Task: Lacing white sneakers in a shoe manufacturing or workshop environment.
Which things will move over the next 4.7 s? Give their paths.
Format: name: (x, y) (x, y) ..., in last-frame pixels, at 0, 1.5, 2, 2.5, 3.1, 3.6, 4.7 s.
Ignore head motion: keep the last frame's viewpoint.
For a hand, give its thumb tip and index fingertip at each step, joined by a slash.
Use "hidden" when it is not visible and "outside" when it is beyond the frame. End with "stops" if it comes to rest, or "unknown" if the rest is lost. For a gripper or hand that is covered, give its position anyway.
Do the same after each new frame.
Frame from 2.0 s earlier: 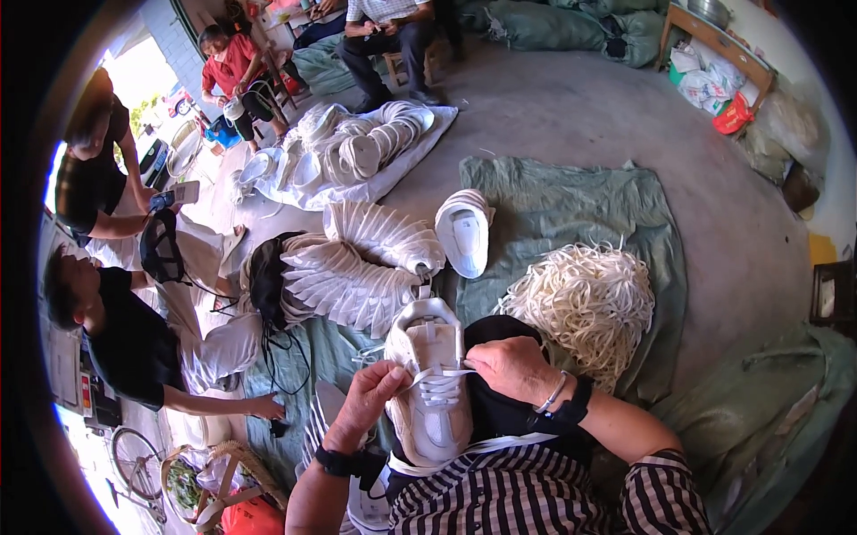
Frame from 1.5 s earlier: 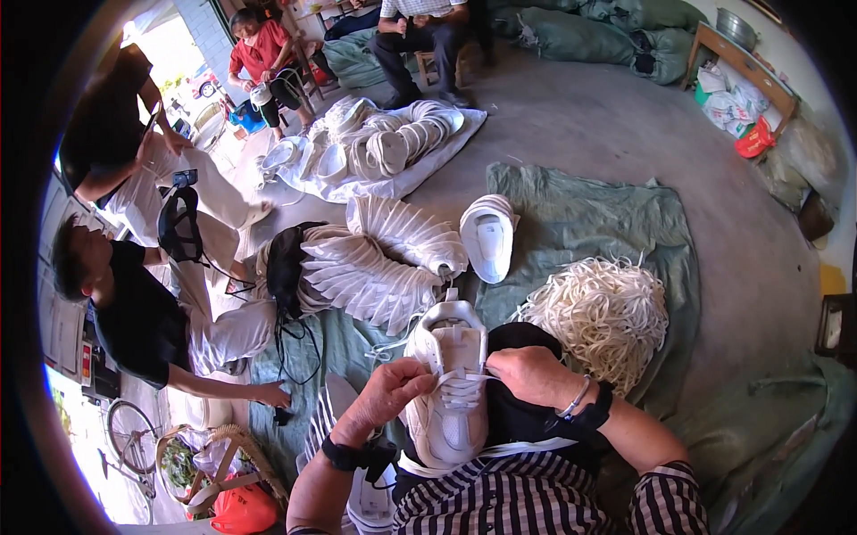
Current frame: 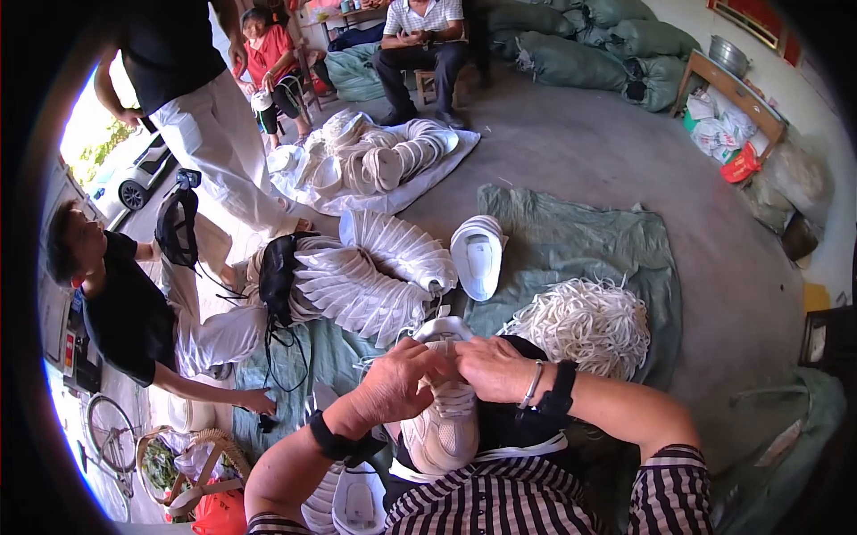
white shoelace: (453, 392) (551, 365) (448, 395) (449, 391) (477, 354) (560, 353) (460, 379)
left hand: (427, 387)/(443, 372) (463, 378)/(461, 364) (411, 390)/(416, 379) (421, 398)/(428, 385) (430, 402)/(425, 396) (453, 378)/(461, 355) (234, 333)/(237, 336)
right hand: (473, 375)/(471, 371) (794, 266)/(773, 279) (459, 374)/(462, 363) (447, 353)/(450, 349) (559, 303)/(558, 309) (791, 261)/(795, 253) (690, 316)/(685, 329)

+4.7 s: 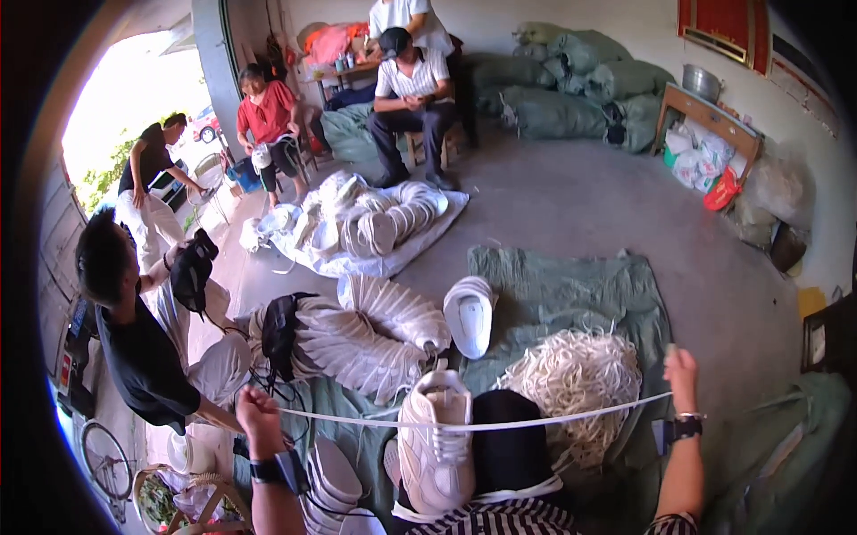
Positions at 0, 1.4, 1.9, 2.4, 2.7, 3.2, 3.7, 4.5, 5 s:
white shoelace: (453, 428) (445, 437) (445, 437) (447, 439) (444, 446) (449, 447) (442, 440) (466, 401) (472, 404)
left hand: (241, 385)/(245, 389) (404, 434)/(405, 434) (415, 429)/(413, 432) (424, 422)/(425, 410) (422, 440)/(436, 411) (436, 426)/(435, 418) (413, 396)/(422, 400) (432, 428)/(424, 398) (416, 469)/(412, 467)
right hand: (671, 350)/(668, 363) (474, 419)/(477, 418) (477, 422)/(473, 420) (471, 425)/(468, 420) (470, 422)/(466, 419) (464, 420)/(461, 415) (426, 423)/(418, 425) (521, 366)/(506, 370) (515, 379)/(516, 371)

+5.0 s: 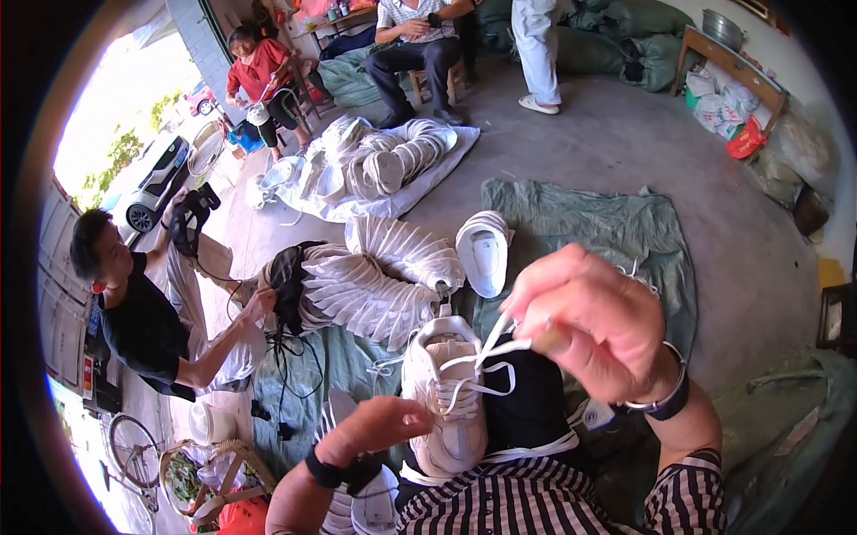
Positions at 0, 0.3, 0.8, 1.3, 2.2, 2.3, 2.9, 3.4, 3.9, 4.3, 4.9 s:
white sneaker upper: (445, 399) (439, 412) (446, 396) (449, 398) (444, 394) (446, 392) (446, 356) (449, 368) (448, 397) stops
white shoelace: (475, 366) (467, 367) (461, 367) (463, 373) (455, 374) (456, 373) (457, 366) (473, 367) (463, 378) (459, 386) (457, 389)
left hand: (426, 424)/(423, 423) (462, 373)/(477, 356) (328, 347)/(339, 348) (430, 375)/(419, 367) (303, 310)/(316, 321) (320, 312)/(331, 325) (430, 371)/(426, 371) (429, 380)/(426, 383) (409, 364)/(419, 366) (422, 378)/(424, 388) (425, 371)/(417, 378)
right hand: (534, 333)/(534, 322) (484, 435)/(474, 420) (629, 252)/(619, 262) (503, 329)/(499, 330) (486, 361)/(486, 356) (487, 359)/(486, 353) (474, 354)/(475, 352) (520, 243)/(521, 248) (493, 351)/(497, 357) (500, 379)/(505, 378) (441, 365)/(434, 363)

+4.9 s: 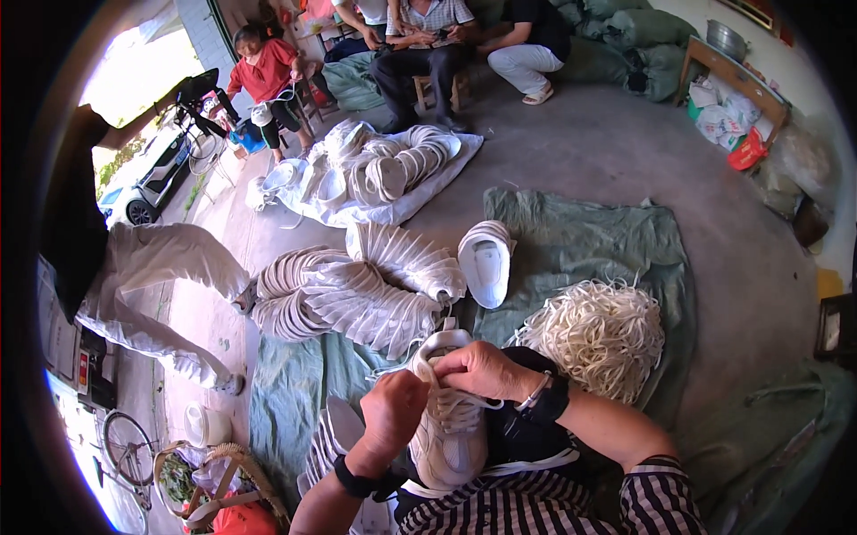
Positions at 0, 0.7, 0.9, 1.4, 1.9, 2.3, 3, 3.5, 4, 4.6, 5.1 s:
white sneaker upper: (447, 415) (441, 407) (447, 392) (442, 407) (447, 415) (446, 411) (394, 428) (415, 419) (427, 402) (428, 401) (424, 353)
white shoelace: (458, 404) (459, 391) (464, 391) (456, 378) (460, 390) (458, 391) (344, 421) (416, 408) (425, 388) (428, 386) (430, 382)
left hand: (426, 385)/(418, 391) (432, 373)/(432, 381) (435, 378)/(436, 383) (398, 375)/(409, 371) (429, 395)/(425, 397) (413, 383)/(419, 391) (338, 375)/(356, 375) (390, 360)/(402, 360) (403, 349)/(422, 348) stops
right hand: (443, 380)/(435, 377) (468, 358)/(469, 353) (517, 332)/(524, 332) (523, 343)/(520, 338) (525, 350)/(519, 348) (524, 350)/(516, 346) (472, 406)/(451, 385) (418, 352)/(414, 338) (426, 343)/(414, 364) (431, 339)/(418, 363) (436, 343)/(419, 360)

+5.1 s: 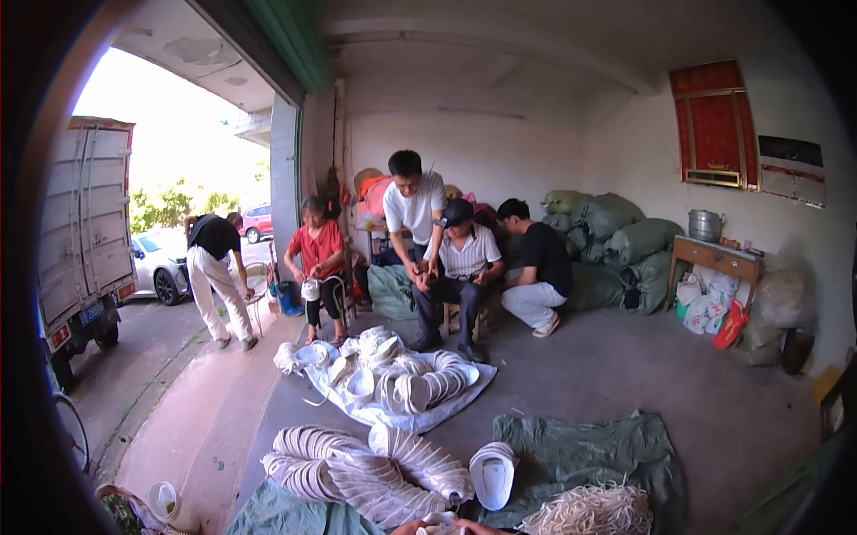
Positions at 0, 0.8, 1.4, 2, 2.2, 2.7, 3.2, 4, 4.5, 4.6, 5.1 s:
white sneaker upper: (442, 527) outside outside outside outside outside outside outside outside outside outside
left hand: (423, 521)/(439, 526) (429, 523)/(441, 528) (430, 523)/(445, 527) (419, 509)/(441, 517) (375, 496)/(408, 510) outside outside outside outside outside outside
right hand: (456, 520)/(437, 532) (455, 517)/(437, 533) (454, 517)/(438, 532) (453, 517)/(442, 524) (436, 526)/(421, 494) outside outside outside stops

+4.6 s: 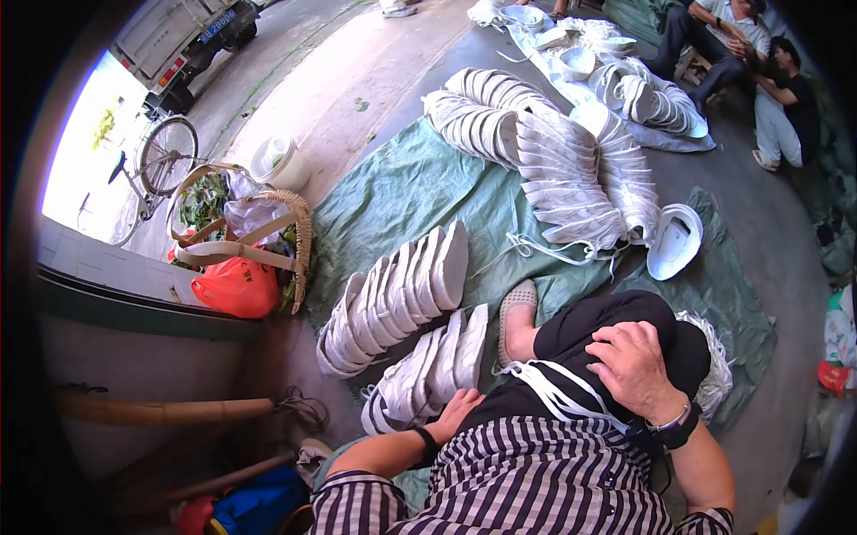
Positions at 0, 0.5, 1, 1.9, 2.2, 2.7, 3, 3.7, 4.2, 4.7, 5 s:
white sneaker upper: (466, 350) (467, 357) (468, 360) (469, 358) (468, 352) (463, 350) (448, 356) stops
left hand: (477, 417)/(483, 406) (442, 420)/(435, 412) (450, 429)/(445, 430) (465, 402)/(448, 415) (457, 401)/(457, 421) (476, 400)/(475, 383) (447, 398)/(444, 401) (402, 440)/(397, 438) (408, 423)/(394, 418) (483, 336)/(482, 306) (564, 364)/(557, 279)
right hand: (597, 367)/(595, 349) (594, 366)/(594, 350) (594, 365)/(593, 350) (595, 359)/(595, 350) (591, 357)/(591, 351) (592, 355)/(593, 350) (593, 355)/(594, 351) (591, 355)/(592, 349) (592, 358)/(595, 351) (666, 316)/(668, 307) (679, 295)/(685, 294)

